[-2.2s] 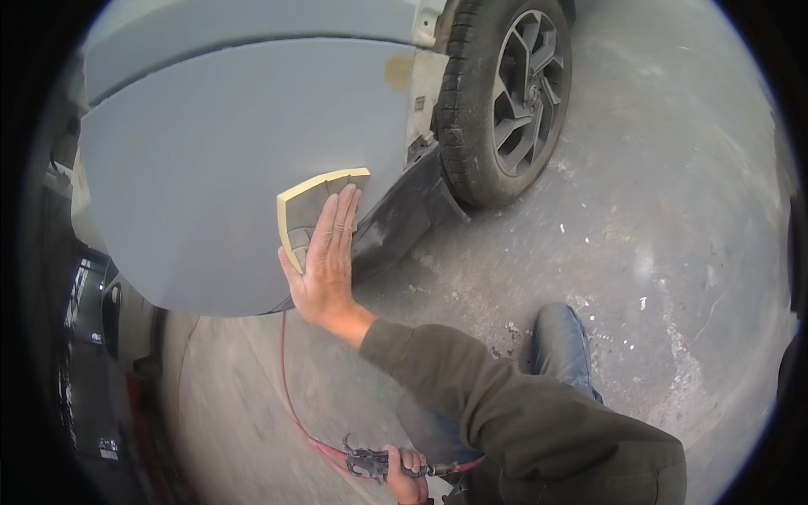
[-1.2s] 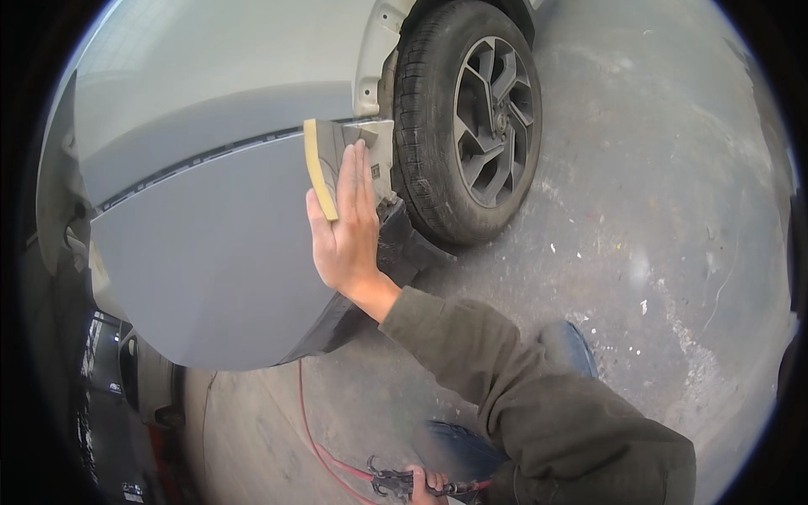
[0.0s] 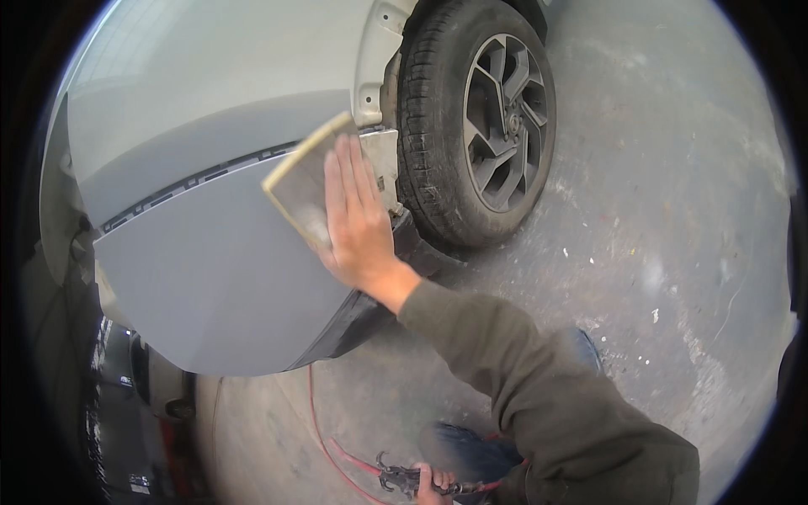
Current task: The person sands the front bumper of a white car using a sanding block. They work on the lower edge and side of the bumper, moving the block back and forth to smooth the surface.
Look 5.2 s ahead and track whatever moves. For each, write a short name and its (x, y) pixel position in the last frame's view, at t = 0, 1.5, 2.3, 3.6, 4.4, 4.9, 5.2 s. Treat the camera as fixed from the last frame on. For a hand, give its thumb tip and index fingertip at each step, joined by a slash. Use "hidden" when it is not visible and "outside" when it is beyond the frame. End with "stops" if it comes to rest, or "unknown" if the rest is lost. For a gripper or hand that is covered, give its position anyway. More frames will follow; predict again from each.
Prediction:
yellow foam sanding pad: (316, 181) (325, 234) (288, 185) (443, 199) (393, 178) (379, 170) (381, 160)
air blow gun with red nozzle and hose: (403, 478) (397, 476) (397, 475) (416, 455) hidden hidden hidden
left hand: (424, 460)/(434, 473) (418, 458)/(427, 470) (421, 458)/(429, 470) (430, 437)/(443, 454) (431, 429)/(440, 443) (418, 439)/(431, 459) (422, 438)/(433, 458)
right hand: (310, 229)/(332, 160) (321, 253)/(328, 191) (299, 232)/(310, 162) (439, 192)/(433, 188) (371, 162)/(384, 160) (363, 152)/(378, 156) (360, 148)/(381, 148)

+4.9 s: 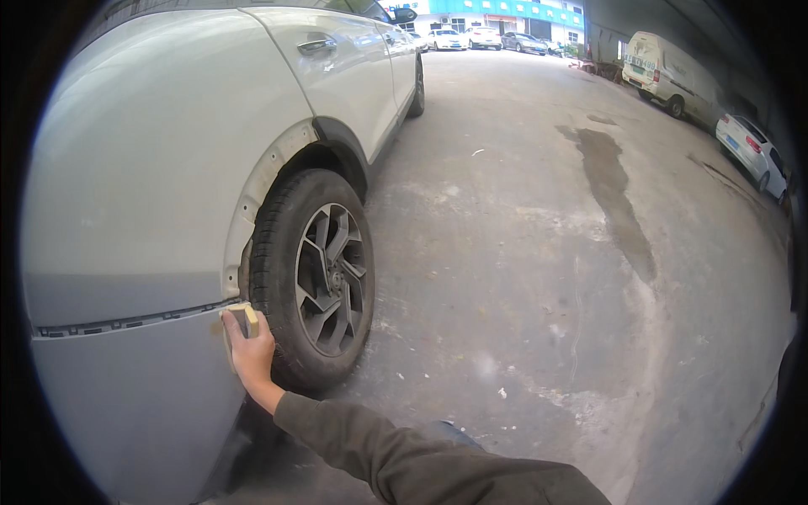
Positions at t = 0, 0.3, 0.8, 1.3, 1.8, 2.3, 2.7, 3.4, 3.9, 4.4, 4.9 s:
yellow foam sanding pad: (240, 328) (242, 321) (251, 361) (230, 340) (234, 355) (231, 351) (229, 345) (222, 358) (223, 365) (221, 365) (216, 343)
right hand: (228, 313)/(238, 316) (226, 310)/(240, 310) (239, 339)/(247, 340) (228, 322)/(238, 319) (230, 328)/(239, 329) (231, 328)/(240, 330) (229, 320)/(239, 323) (226, 327)/(237, 326) (227, 330)/(236, 337) (228, 328)/(236, 333) (225, 316)/(234, 322)

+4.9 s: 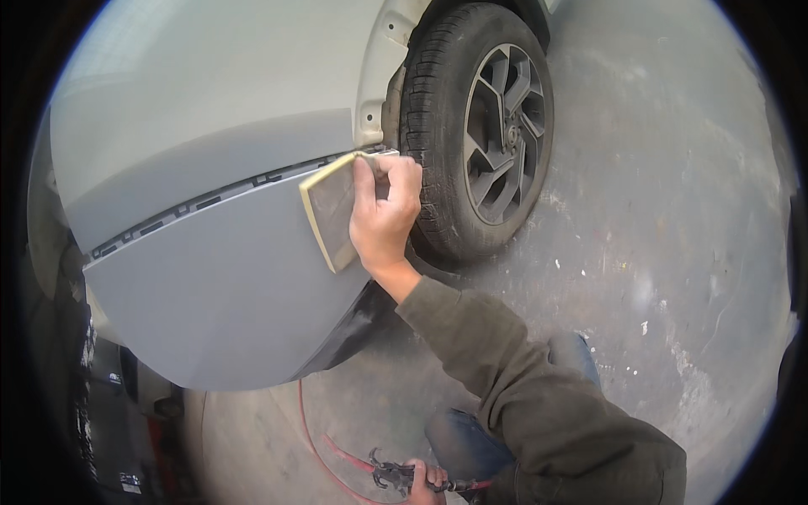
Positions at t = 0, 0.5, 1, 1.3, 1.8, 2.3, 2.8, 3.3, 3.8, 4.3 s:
yellow foam sanding pad: (341, 208) (344, 216) (360, 262) (351, 233) (341, 219) (338, 219) (340, 216) (350, 224) (366, 268) (449, 229)
right hand: (356, 172)/(369, 180) (356, 172)/(369, 179) (368, 215)/(379, 218) (362, 191)/(372, 195) (356, 179)/(369, 186) (358, 176)/(370, 182) (357, 181)/(368, 184) (362, 172)/(374, 180) (386, 220)/(396, 223) (435, 230)/(453, 206)

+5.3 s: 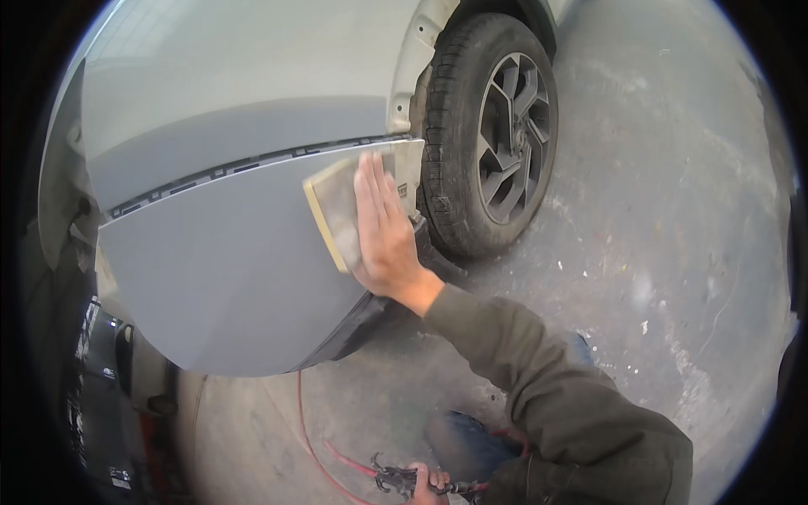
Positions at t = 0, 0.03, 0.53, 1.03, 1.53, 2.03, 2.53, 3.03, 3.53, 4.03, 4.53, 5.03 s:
yellow foam sanding pad: (346, 210) (340, 201) (358, 214) (357, 219) (296, 230) (312, 239) (350, 233) (328, 284) (490, 246) (315, 236) (342, 248) (354, 260)
air blow gun with red nozzle and hose: (399, 480) (397, 479) (397, 481) (394, 473) (399, 468) (401, 472) (399, 491) (405, 493) (444, 473) (475, 471) stops
left hand: (420, 460)/(429, 473) (420, 461)/(428, 474) (422, 463)/(429, 475) (421, 455)/(426, 467) (425, 452)/(429, 465) (427, 455)/(432, 467) (425, 472)/(429, 479) (425, 478)/(427, 480) (458, 456)/(458, 458) (485, 452)/(485, 453) stops
right hand: (364, 235)/(362, 177) (359, 230)/(359, 170) (370, 231)/(374, 181) (370, 226)/(365, 176) (335, 236)/(303, 199) (347, 241)/(321, 201) (367, 244)/(352, 203) (353, 291)/(327, 264) (511, 254)/(471, 238) (364, 249)/(338, 281) (388, 269)/(357, 287) (384, 282)/(353, 296)

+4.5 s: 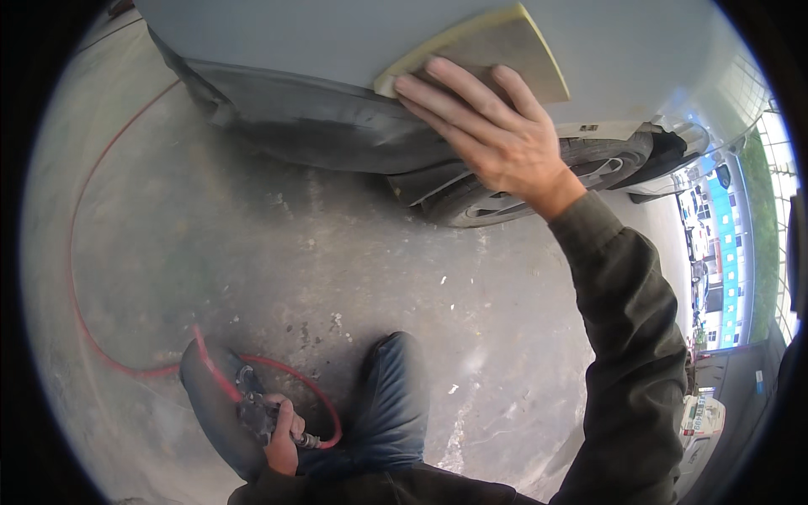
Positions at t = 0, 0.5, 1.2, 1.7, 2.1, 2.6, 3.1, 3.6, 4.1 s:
yellow foam sanding pad: (486, 61) (494, 85) (449, 42) (479, 2) hidden (670, 29) hidden hidden hidden
air blow gun with red nozzle and hose: (258, 414) (259, 417) (247, 417) (215, 395) (207, 388) (173, 357) (137, 323) (146, 346) (149, 339)
left hand: (284, 404)/(282, 402) (282, 406)/(280, 406) (272, 406)/(267, 405) (242, 384)/(243, 390) (231, 372)/(234, 383) (208, 355)/(213, 378) (204, 356)/(213, 387) (200, 360)/(205, 391) (208, 355)/(213, 390)
right hand: (468, 131)/(422, 96) (455, 134)/(410, 95) (426, 110)/(368, 72) (428, 65)/(381, 11) unknown

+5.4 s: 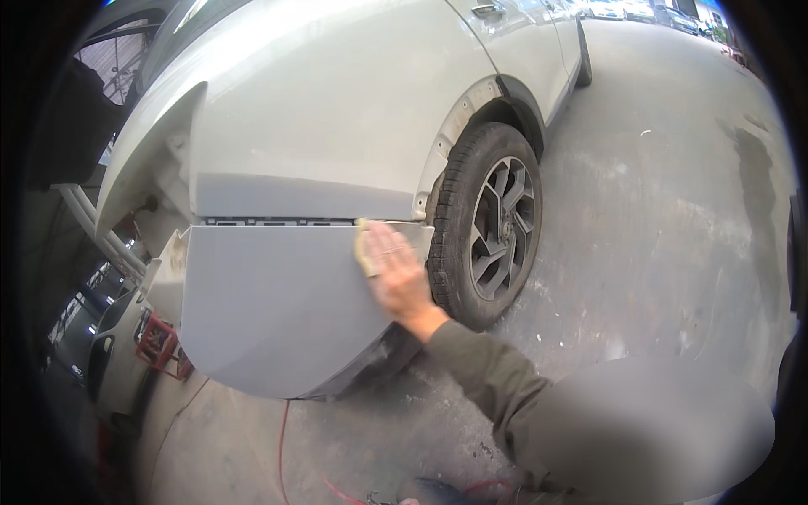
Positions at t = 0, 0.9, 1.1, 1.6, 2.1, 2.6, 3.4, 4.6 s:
yellow foam sanding pad: (384, 249) (337, 242) (259, 240) (336, 222) (293, 187) (228, 152) (287, 157) (240, 176)
air blow gun with red nozzle and hose: (372, 500) outside (373, 501) (366, 492) (385, 472) (391, 463) (397, 492) (398, 496)
left hand: (411, 495)/(418, 504) (420, 493)/outside (423, 491)/outside (421, 487)/(430, 502) (428, 470)/(430, 477) (426, 462)/(431, 471) (417, 479)/(423, 485) (416, 483)/(426, 494)
right hand: (372, 264)/(371, 227) (319, 266)/(313, 226) (237, 275)/(220, 232) (338, 248)/(309, 213) (289, 226)/(255, 195) (235, 185)/(204, 172) (279, 147)/(290, 143) (220, 190)/(235, 170)

